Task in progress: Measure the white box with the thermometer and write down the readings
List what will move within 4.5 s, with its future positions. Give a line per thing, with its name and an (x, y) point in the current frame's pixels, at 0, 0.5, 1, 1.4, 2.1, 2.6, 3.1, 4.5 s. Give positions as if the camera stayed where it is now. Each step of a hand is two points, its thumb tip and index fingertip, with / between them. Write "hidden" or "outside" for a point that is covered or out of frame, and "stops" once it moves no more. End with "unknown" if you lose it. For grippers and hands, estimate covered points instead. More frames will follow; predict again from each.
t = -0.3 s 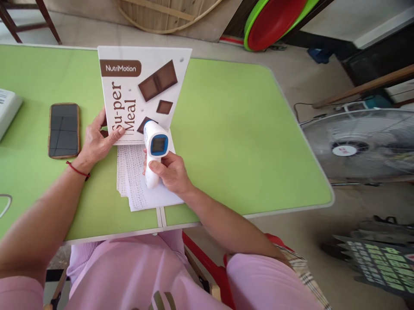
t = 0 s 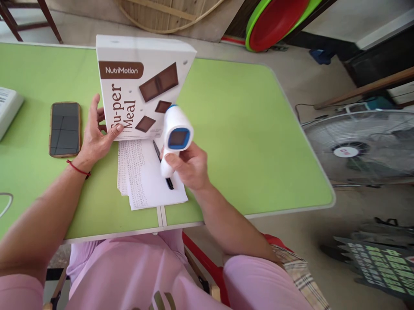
white NutriMotion Super Meal box: (142, 88) (145, 86) (146, 78) stops
white and blue infrared thermometer: (175, 139) (183, 137) (190, 139) stops
black pen: (162, 164) (162, 164) (162, 164) (179, 150) (183, 163) (178, 162) stops
right hand: (163, 156)/(163, 149) (178, 145)/(183, 135) (162, 157)/(167, 150) (172, 153)/(165, 144) (153, 158)/(156, 157) (151, 159)/(153, 161) (151, 159)/(154, 162) (155, 158)/(156, 162)

